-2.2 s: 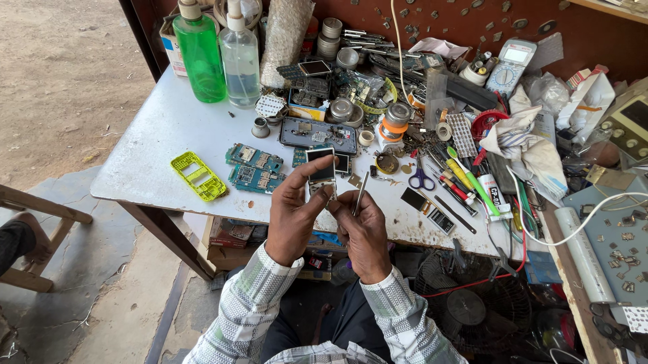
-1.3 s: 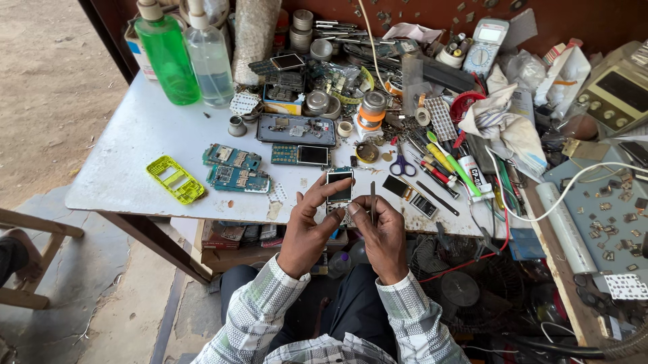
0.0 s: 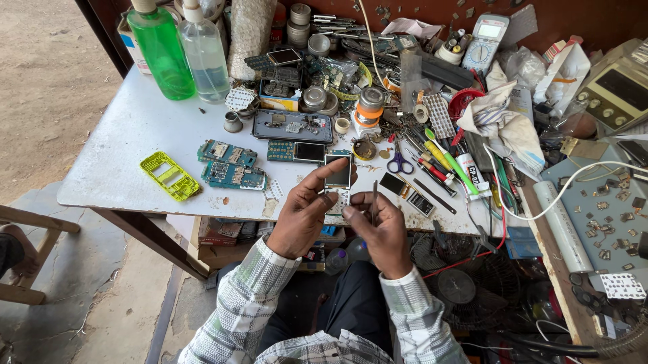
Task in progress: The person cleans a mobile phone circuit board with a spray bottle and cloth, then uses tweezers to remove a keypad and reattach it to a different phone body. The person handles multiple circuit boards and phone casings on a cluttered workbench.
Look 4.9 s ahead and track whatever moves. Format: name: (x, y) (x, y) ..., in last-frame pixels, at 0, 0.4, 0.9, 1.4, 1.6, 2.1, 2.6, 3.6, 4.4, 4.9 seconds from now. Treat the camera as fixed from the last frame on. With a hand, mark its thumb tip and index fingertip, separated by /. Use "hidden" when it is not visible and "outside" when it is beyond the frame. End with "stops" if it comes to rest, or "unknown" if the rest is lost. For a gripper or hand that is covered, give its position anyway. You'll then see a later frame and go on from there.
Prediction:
phone circuit board with screen and keypad: (338, 182) (358, 176) (356, 177) (346, 180) (335, 177) (335, 173) (339, 178) (335, 189) (314, 182) (324, 180)
metal tweezers: (375, 201) (389, 199) (386, 201) (383, 205) (383, 189) (370, 196) (366, 196) (359, 196) stops
left hand: (337, 200)/(346, 163) (353, 207)/(318, 150) (346, 202)/(344, 188) (345, 198)/(343, 177) (338, 194)/(338, 180) (326, 185)/(334, 176) (334, 194)/(339, 182) (336, 204)/(324, 175) (296, 179)/(309, 184) (304, 173)/(329, 168)
right hand: (348, 210)/(349, 205) (364, 203)/(360, 202) (361, 207)/(359, 205) (358, 207)/(355, 203) (373, 198)/(369, 186) (369, 199)/(367, 186) (346, 198)/(349, 202) (342, 209)/(353, 212) (366, 190)/(358, 185) (364, 184)/(362, 178)

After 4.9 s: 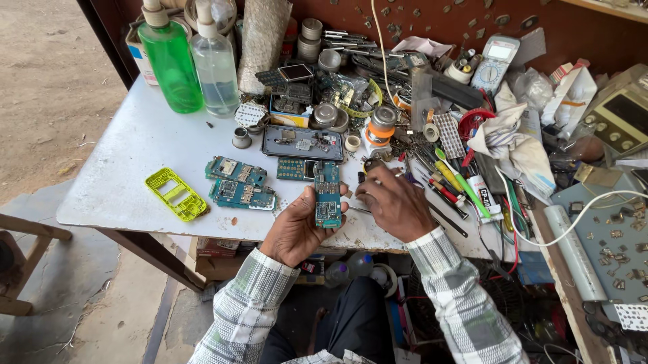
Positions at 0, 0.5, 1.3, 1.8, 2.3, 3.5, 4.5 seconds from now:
phone circuit board with screen and keypad: (327, 195) (333, 199) (339, 198) (340, 202) (337, 203) stops
left hand: (307, 187)/(333, 183) (318, 192)/(324, 164) (330, 193)/(334, 161) (331, 200)/(336, 165) (329, 203)/(337, 170) (327, 201)/(337, 173) (323, 197)/(333, 166)
right hand: (367, 199)/(366, 193) (345, 197)/(346, 189) (350, 202)/(349, 191) (354, 204)/(360, 185) (346, 205)/(355, 192) (349, 207)/(354, 199) (349, 205)/(348, 192)

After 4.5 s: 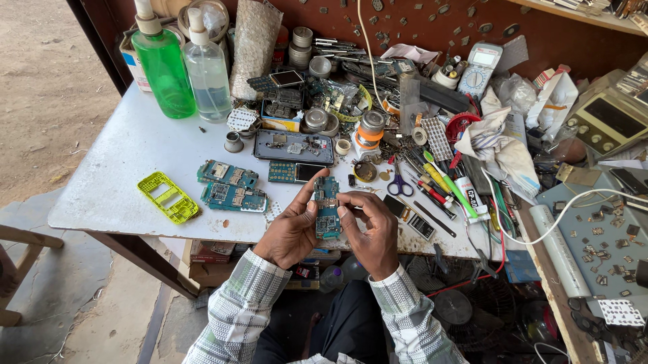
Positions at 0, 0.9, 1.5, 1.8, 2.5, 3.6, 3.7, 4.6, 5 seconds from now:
phone circuit board with screen and keypad: (327, 207) (327, 207) (318, 207) (352, 230) (371, 208) (342, 232) (339, 233) (332, 234) (330, 236)
yellow phone casing: (168, 197) (168, 197) (168, 197) (168, 197) (168, 197) (328, 229) (330, 232) stops
left hand: (316, 201)/(325, 170) (319, 205)/(330, 176) (311, 211)/(313, 178) (339, 230)/(348, 204) (208, 219)/(175, 200) (310, 247)/(282, 194) (312, 248)/(284, 195) (312, 237)/(285, 189) (306, 237)/(279, 183)
right hand: (341, 208)/(340, 195) (335, 209)/(343, 195) (382, 204)/(392, 186) (376, 233)/(359, 226) (394, 214)/(366, 208) (351, 250)/(354, 220) (347, 251)/(346, 224) (346, 257)/(331, 233) (359, 242)/(358, 222)

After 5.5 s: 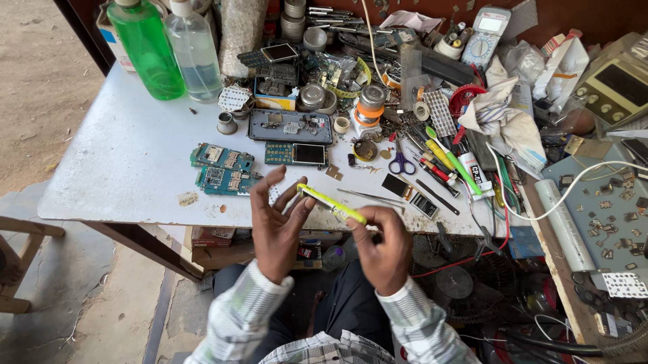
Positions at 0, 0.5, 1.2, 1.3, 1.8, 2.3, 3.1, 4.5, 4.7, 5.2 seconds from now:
phone circuit board with screen and keypad: (329, 206) (325, 218) (325, 211) (327, 210) (331, 209) (332, 199) hidden (330, 169) stops
yellow phone casing: (332, 203) (321, 211) (322, 202) (324, 201) (328, 201) (332, 200) (333, 197) (331, 168) stops
metal tweezers: (371, 197) (371, 197) (371, 197) (371, 197) (371, 197) (371, 197) (371, 197) (415, 177) (393, 178) (386, 185)
black phone battery: (424, 204) (424, 204) (424, 207) (425, 209) (392, 209) (345, 209) (336, 205) hidden hidden hidden
left hand: (311, 203)/(283, 174) (302, 219)/(308, 211) (306, 203)/(321, 179) (308, 201)/(325, 178) (314, 202)/(333, 177) (318, 198)/(334, 178) (319, 194)/(331, 182) (337, 177)/(333, 158) (334, 182)/(325, 156) (335, 183)/(324, 154)
right hand: (353, 222)/(362, 213) (336, 243)/(339, 242) (419, 218)/(433, 200) (421, 217)/(435, 198) (388, 216)/(388, 208) (352, 218)/(351, 193) (336, 227)/(333, 191) (407, 179)/(403, 168) (384, 181)/(388, 173) (361, 185)/(371, 179)

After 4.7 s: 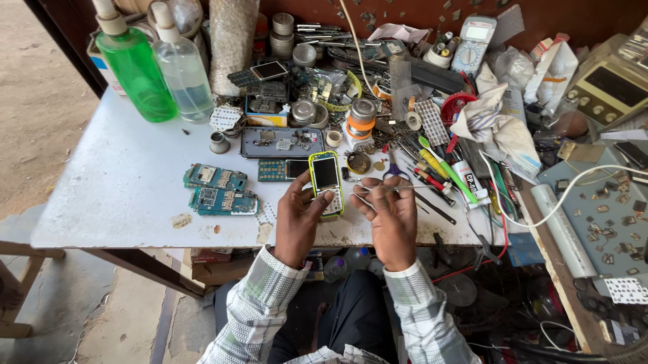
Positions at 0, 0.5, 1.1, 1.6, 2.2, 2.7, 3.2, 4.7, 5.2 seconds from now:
metal tweezers: (390, 189) (383, 197) (379, 200) stops
left hand: (331, 195)/(321, 170) (332, 196)/(319, 168) (330, 198)/(316, 168) (330, 196)/(316, 166) (331, 201)/(311, 165) stops
right hand: (381, 192)/(385, 184) (358, 197)/(368, 190) (354, 200)/(362, 196) stops

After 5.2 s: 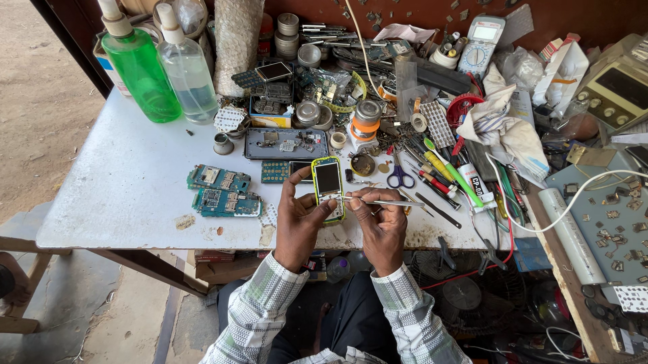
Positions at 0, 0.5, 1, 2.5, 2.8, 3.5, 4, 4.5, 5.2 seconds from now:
left hand: (334, 201)/(313, 169) (332, 201)/(312, 170) (332, 201)/(313, 171) (336, 202)/(334, 183) stops

